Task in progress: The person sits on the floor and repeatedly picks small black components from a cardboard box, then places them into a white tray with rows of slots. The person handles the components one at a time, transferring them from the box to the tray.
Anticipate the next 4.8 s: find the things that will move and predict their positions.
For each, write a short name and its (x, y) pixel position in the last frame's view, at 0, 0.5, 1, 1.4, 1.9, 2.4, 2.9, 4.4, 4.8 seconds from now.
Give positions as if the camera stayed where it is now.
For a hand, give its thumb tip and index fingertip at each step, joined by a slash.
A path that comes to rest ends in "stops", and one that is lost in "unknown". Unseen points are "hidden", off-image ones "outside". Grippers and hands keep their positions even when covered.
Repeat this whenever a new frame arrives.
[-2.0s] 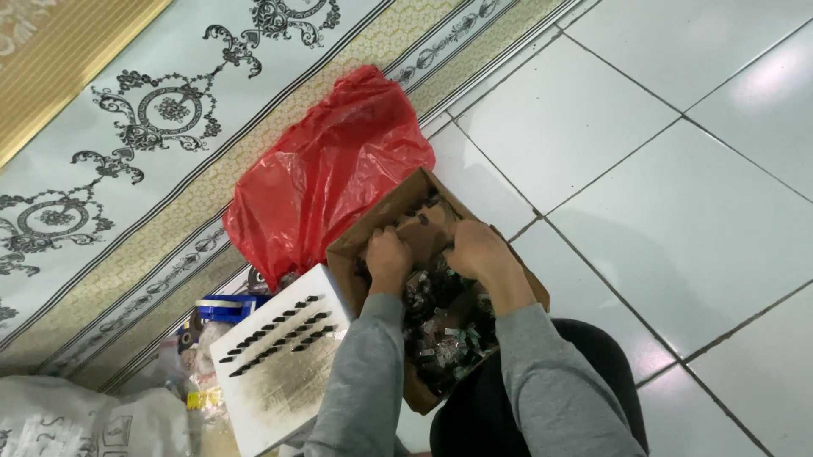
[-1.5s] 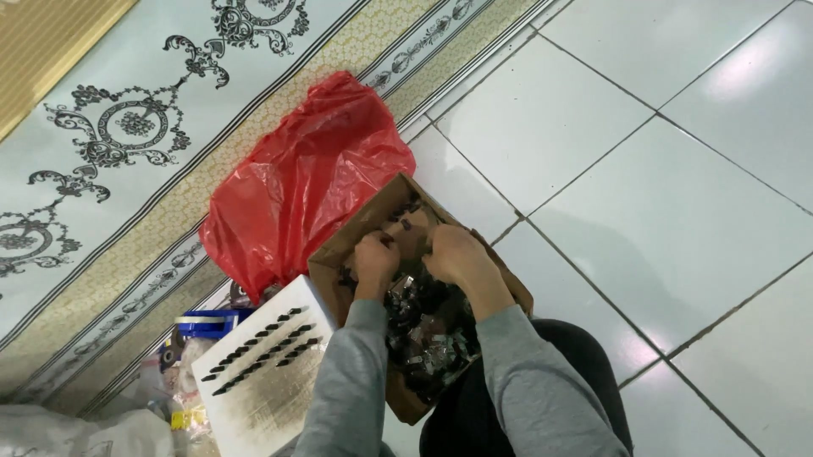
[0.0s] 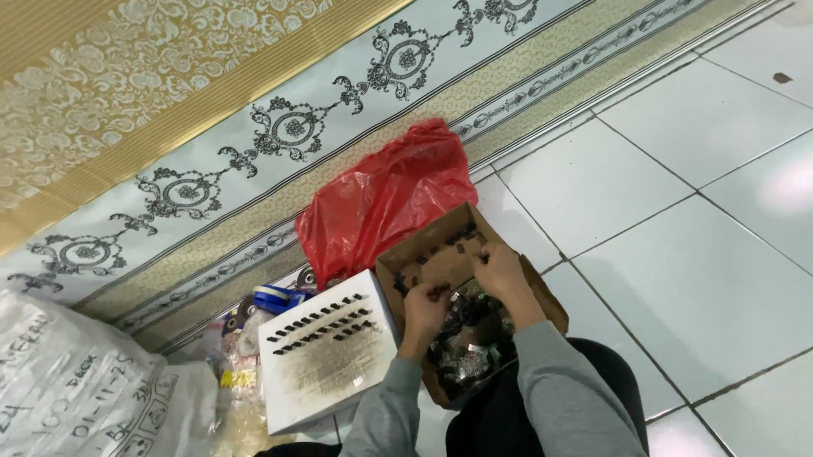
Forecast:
small black component: (480, 256) (431, 307) (334, 377) (321, 381) (318, 390) (324, 378) (309, 360) (330, 348) (330, 348)
handful of small black parts: (437, 293) (352, 367) (319, 385) (305, 395) (302, 404) (314, 393) (287, 396) (319, 389) (359, 382)
left hand: (448, 287)/(447, 286) (352, 369)/(358, 360) (317, 386)/(325, 375) (312, 386)/(317, 376) (309, 396)/(315, 385) (318, 383)/(326, 371) (282, 393)/(288, 372) (326, 378)/(328, 387) (367, 373)/(371, 372)
right hand: (473, 258)/(480, 253) (426, 311)/(430, 315) (340, 374)/(341, 377) (328, 379)/(329, 382) (329, 388)/(331, 392) (332, 379)/(335, 384) (317, 360)/(320, 352) (456, 295)/(465, 284) (446, 318)/(464, 305)

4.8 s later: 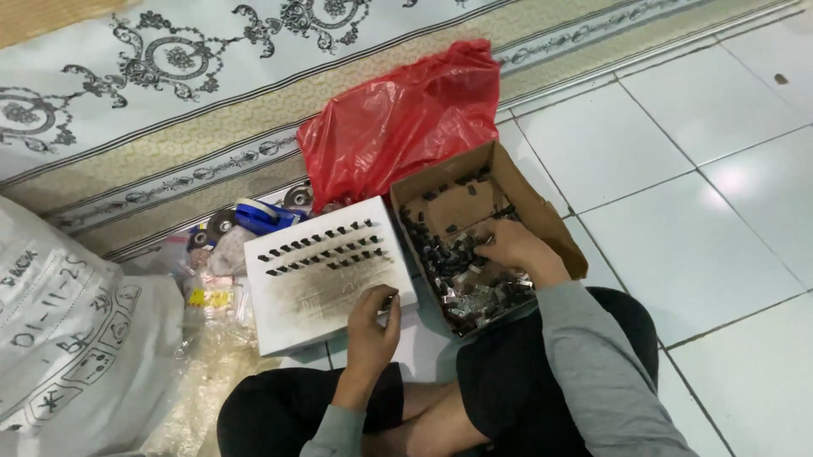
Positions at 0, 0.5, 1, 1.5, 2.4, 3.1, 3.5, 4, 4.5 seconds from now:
small black component: hidden hidden hidden hidden (509, 211) (504, 211) (501, 203) (486, 216) (264, 297)
handful of small black parts: (385, 305) hidden hidden hidden (467, 220) (460, 228) (439, 231) (290, 299) (267, 308)
left hand: (395, 296)/(399, 295) (419, 237)/(420, 238) (425, 247)/(425, 241) (441, 250)/(435, 243) (485, 228)/(475, 208) (486, 219)/(481, 220) (449, 226)/(451, 226) (290, 301)/(293, 289) (276, 298)/(278, 285)
right hand: (472, 249)/(484, 238) (496, 231)/(497, 233) (499, 221)/(501, 232) (501, 223)/(504, 233) (485, 218)/(487, 219) (484, 218)/(486, 218) (491, 206)/(493, 205) (482, 214)/(491, 212) (296, 283)/(301, 278)

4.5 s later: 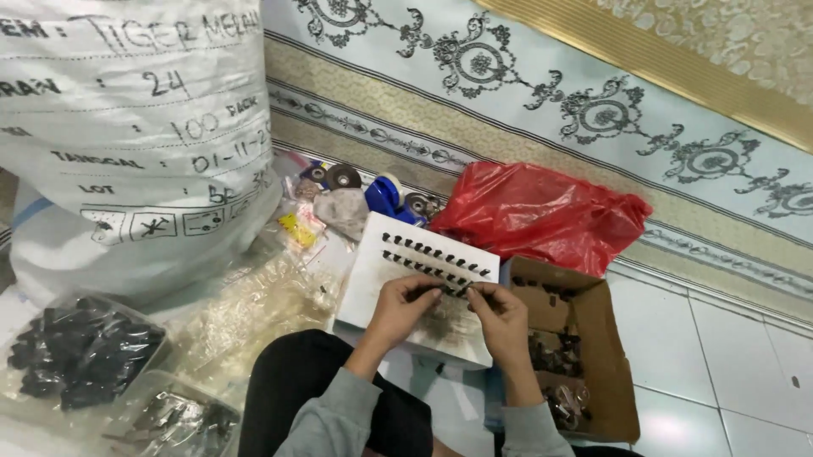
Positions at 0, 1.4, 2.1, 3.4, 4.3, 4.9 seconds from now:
small black component: (466, 289) (435, 268) (435, 285) (413, 287) stops
handful of small black parts: (423, 291) (405, 283) (398, 282) (440, 313) (515, 324) (552, 330)
left hand: (441, 290)/(446, 280) (428, 274)/(430, 267) (410, 277)/(413, 269) (453, 309)/(455, 300) (500, 327)/(501, 333) (563, 346)/(560, 336)
right hand: (468, 290)/(468, 288) (435, 270)/(433, 270) (436, 289)/(438, 285) (568, 380)/(570, 376) (580, 352)/(577, 365) (600, 350)/(592, 340)

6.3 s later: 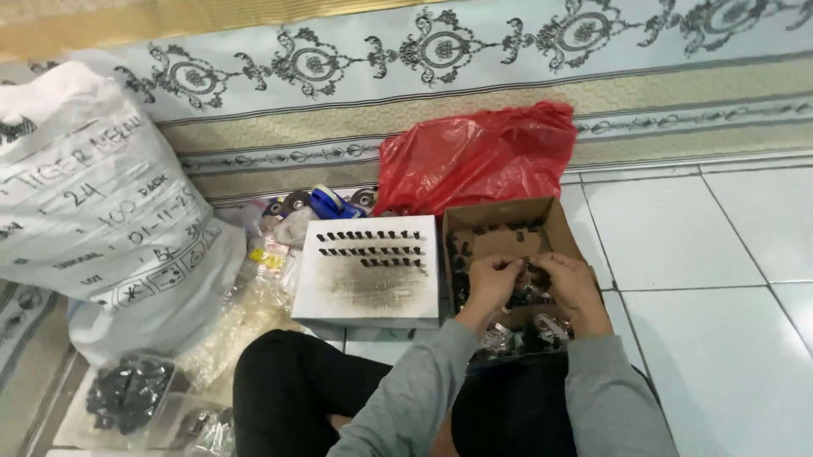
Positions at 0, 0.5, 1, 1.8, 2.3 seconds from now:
small black component: (531, 260) (492, 273) (330, 288) (326, 291) (329, 280)
handful of small black parts: (503, 265) (359, 296) (313, 295) (309, 304) (305, 299)
left hand: (522, 261)/(524, 264) (360, 296)/(366, 287) (316, 294)/(321, 285) (324, 295)/(328, 286) (310, 289)/(316, 277)
right hand: (528, 258)/(529, 264) (490, 271)/(496, 272) (331, 287)/(333, 291) (325, 292)/(328, 295) (330, 281)/(333, 278)

